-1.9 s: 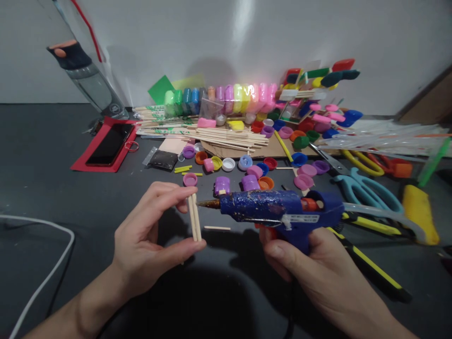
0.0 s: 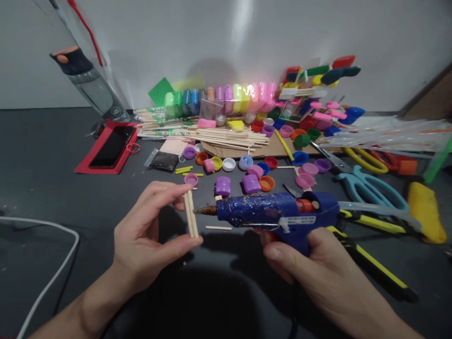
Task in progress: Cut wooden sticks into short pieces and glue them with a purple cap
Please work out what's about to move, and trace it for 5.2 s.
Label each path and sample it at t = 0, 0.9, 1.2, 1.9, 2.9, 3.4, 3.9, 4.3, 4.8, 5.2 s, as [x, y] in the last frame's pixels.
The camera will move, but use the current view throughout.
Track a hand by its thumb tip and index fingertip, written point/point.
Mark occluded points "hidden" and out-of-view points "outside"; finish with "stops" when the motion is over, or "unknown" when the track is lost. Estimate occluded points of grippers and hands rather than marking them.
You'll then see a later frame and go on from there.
joined pair of short wooden sticks: [191, 214] [189, 212] [187, 212] [185, 211] [184, 211] [183, 211] [182, 209] [180, 209] [180, 209] [176, 207]
left hand: [200, 229]/[193, 185] [200, 233]/[190, 184] [198, 228]/[189, 182] [198, 229]/[186, 182] [198, 230]/[182, 181] [200, 228]/[184, 181] [200, 228]/[181, 180] [199, 226]/[180, 181] [199, 227]/[179, 180] [194, 225]/[173, 179]
right hand: [254, 236]/[281, 265] [255, 240]/[278, 265] [255, 242]/[282, 268] [256, 243]/[279, 266] [256, 243]/[278, 267] [255, 245]/[280, 271] [253, 243]/[261, 255] [256, 246]/[279, 266] [255, 244]/[283, 269] [258, 238]/[279, 260]

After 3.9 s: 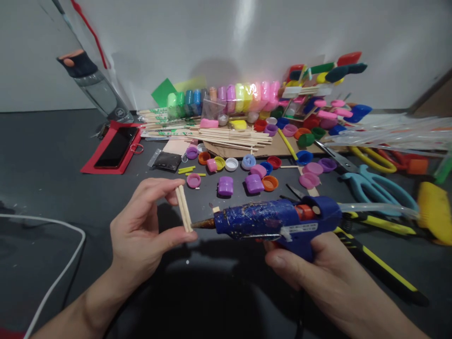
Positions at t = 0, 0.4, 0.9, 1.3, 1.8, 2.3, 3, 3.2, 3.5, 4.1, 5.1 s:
blue hot glue gun: [278, 219] [278, 220] [277, 220] [276, 214] [201, 197] [116, 207] [147, 210] stops
joined pair of short wooden sticks: [184, 208] [183, 208] [183, 208] [179, 206] [210, 317] [173, 263] [205, 245] [204, 246] [208, 248] [222, 256] [223, 253]
single short wooden stick: [221, 227] [221, 227] [221, 227] [221, 227] hidden hidden [225, 229] [220, 232] [236, 249] [232, 259] [231, 255]
left hand: [203, 227]/[184, 180] [201, 225]/[183, 180] [201, 226]/[181, 180] [197, 224]/[176, 179] [228, 334]/[203, 288] [193, 275]/[150, 233] [214, 258]/[201, 213] [214, 257]/[203, 215] [218, 260]/[211, 218] [227, 268]/[228, 227] [229, 265]/[229, 226]
right hand: [256, 243]/[264, 255] [258, 246]/[283, 267] [257, 244]/[287, 269] [261, 238]/[282, 261] [194, 212]/[205, 228] [184, 228]/[183, 237] [232, 235]/[231, 239] [230, 233]/[231, 240] [226, 248]/[241, 252] [219, 254]/[237, 258] [223, 246]/[235, 257]

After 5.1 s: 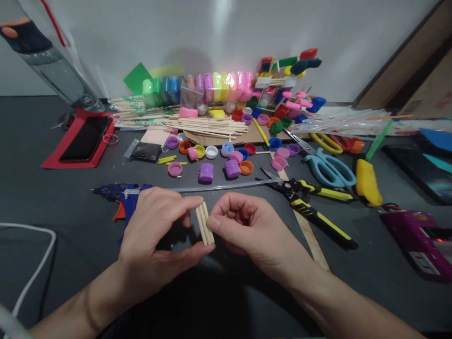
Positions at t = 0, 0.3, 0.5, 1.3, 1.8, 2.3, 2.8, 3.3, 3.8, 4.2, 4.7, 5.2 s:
joined pair of short wooden sticks: [203, 225] [205, 226] [206, 227] [206, 227] [207, 228] [214, 230] [207, 228] stops
single short wooden stick: [208, 222] [210, 223] [211, 224] [211, 224] [213, 226] [219, 230] [210, 227] stops
left hand: [210, 236]/[207, 200] [208, 235]/[209, 201] [209, 237]/[208, 202] [209, 238]/[208, 201] [209, 236]/[212, 204] [210, 236]/[220, 210] [202, 230]/[219, 216] [200, 232]/[193, 236] [201, 225]/[200, 230] [201, 225]/[198, 234] [198, 224]/[196, 229] [201, 226]/[197, 235]
right hand: [202, 218]/[214, 227] [203, 224]/[214, 228] [202, 227]/[216, 227] [202, 229]/[216, 229] [200, 225]/[219, 229] [230, 192]/[239, 209] [228, 208]/[224, 215] [244, 239]/[222, 223] [239, 245]/[219, 226] [239, 240]/[222, 224] [219, 230]/[219, 230] [218, 227]/[223, 235]

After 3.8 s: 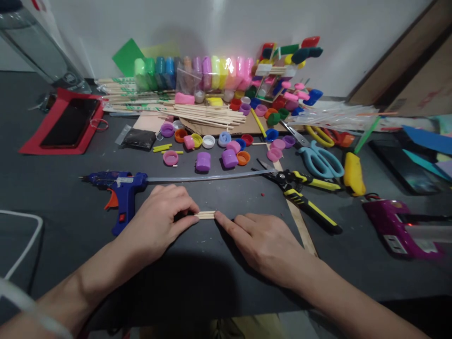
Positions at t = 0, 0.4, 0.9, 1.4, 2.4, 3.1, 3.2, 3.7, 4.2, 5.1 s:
left hand: [199, 213]/[198, 217] [198, 213]/[195, 221] [195, 212]/[193, 217] [198, 214]/[195, 223] [198, 215]/[193, 217] [205, 217]/[205, 219] [205, 216]/[204, 218] [209, 216]/[214, 215] [211, 215]/[209, 198] [215, 215]/[207, 199]
right hand: [235, 232]/[216, 214] [236, 226]/[219, 212] [216, 218]/[215, 218] [215, 215]/[219, 223] [217, 217]/[217, 220] [220, 218]/[217, 221] [219, 217]/[218, 222] [216, 215]/[213, 227] [218, 212]/[220, 221] [217, 225]/[224, 226]

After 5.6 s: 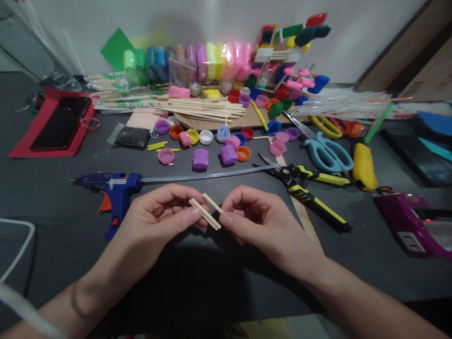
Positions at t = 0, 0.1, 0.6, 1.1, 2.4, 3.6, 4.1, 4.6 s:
blue hot glue gun: [117, 187] [117, 187] [117, 187] [117, 187] [117, 187] [117, 187] [124, 173] [131, 158]
joined pair of short wooden sticks: [205, 215] [206, 214] [201, 225] [211, 238] hidden [202, 235] hidden hidden
left hand: [204, 205]/[203, 198] [202, 203]/[203, 200] [202, 201]/[200, 194] [215, 221]/[218, 213] [228, 313]/[229, 244] [214, 257]/[208, 209] unknown
right hand: [213, 222]/[224, 219] [218, 213]/[227, 216] [220, 216]/[211, 207] [211, 229]/[218, 245] [214, 247]/[223, 263] [222, 205]/[211, 200] unknown

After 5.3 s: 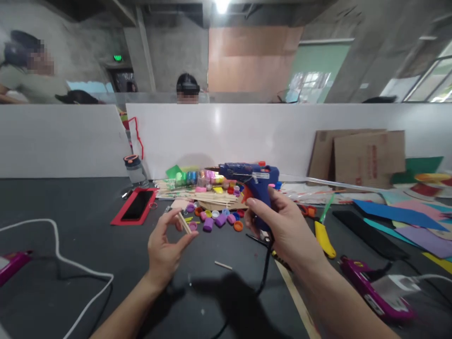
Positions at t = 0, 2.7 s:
joined pair of short wooden sticks: [184, 223] [200, 240]
left hand: [195, 229]/[180, 209] [207, 254]/[203, 223]

